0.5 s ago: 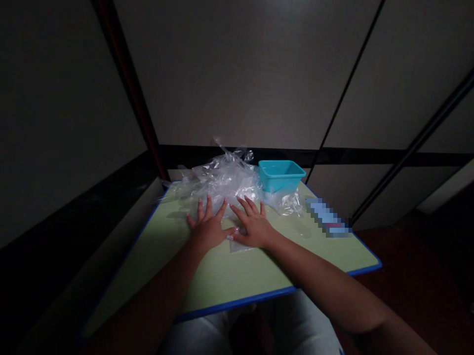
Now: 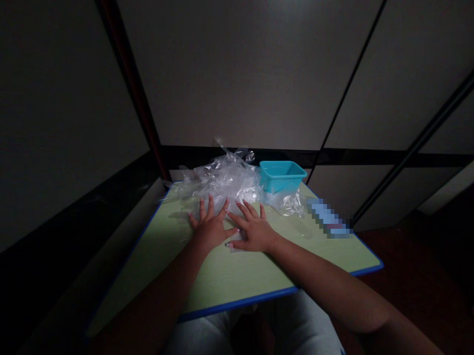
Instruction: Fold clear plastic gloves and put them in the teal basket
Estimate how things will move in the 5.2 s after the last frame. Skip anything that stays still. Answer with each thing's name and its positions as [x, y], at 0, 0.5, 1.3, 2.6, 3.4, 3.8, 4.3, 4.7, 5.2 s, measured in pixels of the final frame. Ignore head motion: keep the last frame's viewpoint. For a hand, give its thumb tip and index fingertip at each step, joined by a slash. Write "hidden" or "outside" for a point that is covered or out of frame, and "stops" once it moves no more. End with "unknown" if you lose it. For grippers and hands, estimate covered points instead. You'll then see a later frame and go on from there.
right hand: [230, 249]/[228, 214] [230, 259]/[227, 214] [226, 263]/[223, 218] [242, 229]/[238, 208] [244, 228]/[240, 209] [243, 242]/[241, 207] [247, 255]/[240, 210] [246, 238]/[241, 208] [244, 229]/[239, 209]

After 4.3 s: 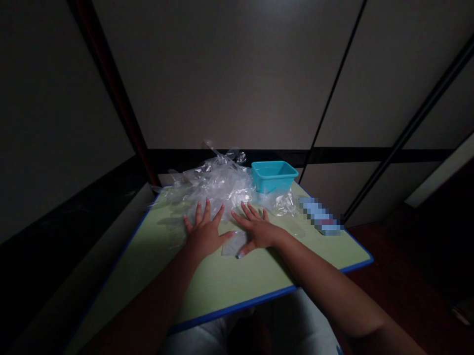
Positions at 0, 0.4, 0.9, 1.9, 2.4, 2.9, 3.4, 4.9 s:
right hand: [240, 258]/[232, 213] [239, 241]/[234, 211] [237, 232]/[231, 211] unknown

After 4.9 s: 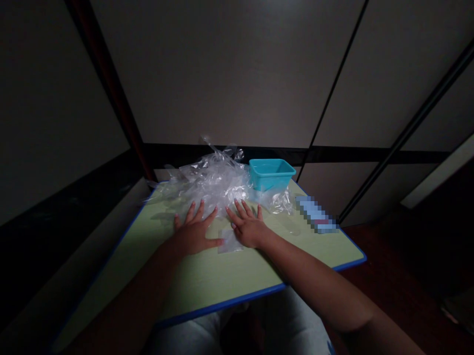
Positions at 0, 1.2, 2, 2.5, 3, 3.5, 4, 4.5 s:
left hand: [222, 241]/[216, 208] [221, 252]/[215, 209] [225, 250]/[219, 208] [225, 249]/[219, 207] [226, 254]/[222, 209] unknown

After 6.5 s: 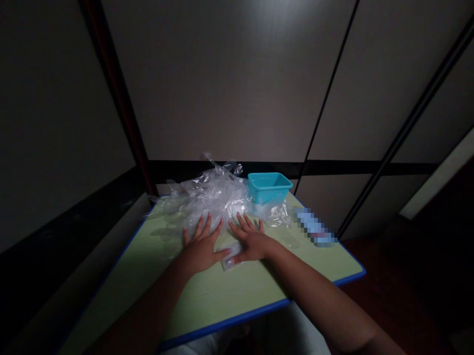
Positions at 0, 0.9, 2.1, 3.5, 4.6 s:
left hand: [228, 248]/[223, 220] [227, 246]/[223, 220] [239, 248]/[230, 216] [229, 237]/[223, 213] [226, 237]/[223, 215]
right hand: [231, 267]/[229, 221] [231, 268]/[230, 221] [231, 269]/[230, 221] [231, 262]/[235, 219] [228, 252]/[232, 215]

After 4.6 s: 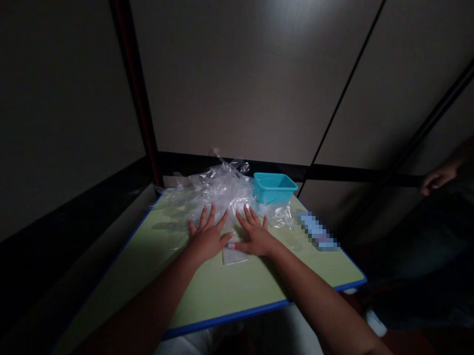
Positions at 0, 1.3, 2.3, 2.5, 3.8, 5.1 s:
left hand: [229, 234]/[228, 211] [231, 240]/[224, 213] [232, 241]/[224, 211] [232, 241]/[224, 211] [228, 263]/[229, 218] [222, 232]/[219, 228]
right hand: [231, 249]/[236, 212] [221, 267]/[223, 219] [224, 257]/[227, 216] [228, 257]/[230, 217] [243, 264]/[240, 217] [238, 253]/[243, 241]

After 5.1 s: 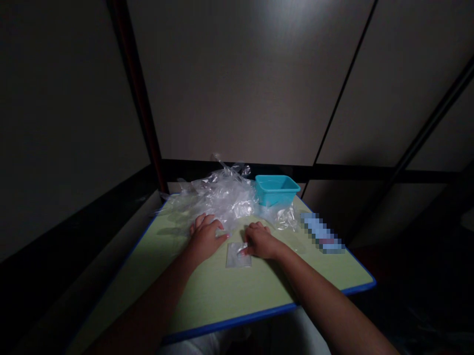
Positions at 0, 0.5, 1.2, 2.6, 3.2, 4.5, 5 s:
folded clear plastic glove: [238, 255] [240, 254] [241, 248] [239, 234] [244, 225] [247, 224] [271, 210]
left hand: [225, 236]/[222, 231] [229, 241]/[226, 241] [235, 245]/[232, 246] [230, 224]/[231, 227] [238, 234]/[236, 237] [235, 225]/[234, 226] [254, 191]/[251, 196]
right hand: [242, 257]/[246, 244] [247, 250]/[249, 246] [247, 242]/[250, 240] [243, 228]/[250, 229] [251, 215]/[254, 221] [254, 213]/[256, 222] [291, 195]/[288, 207]

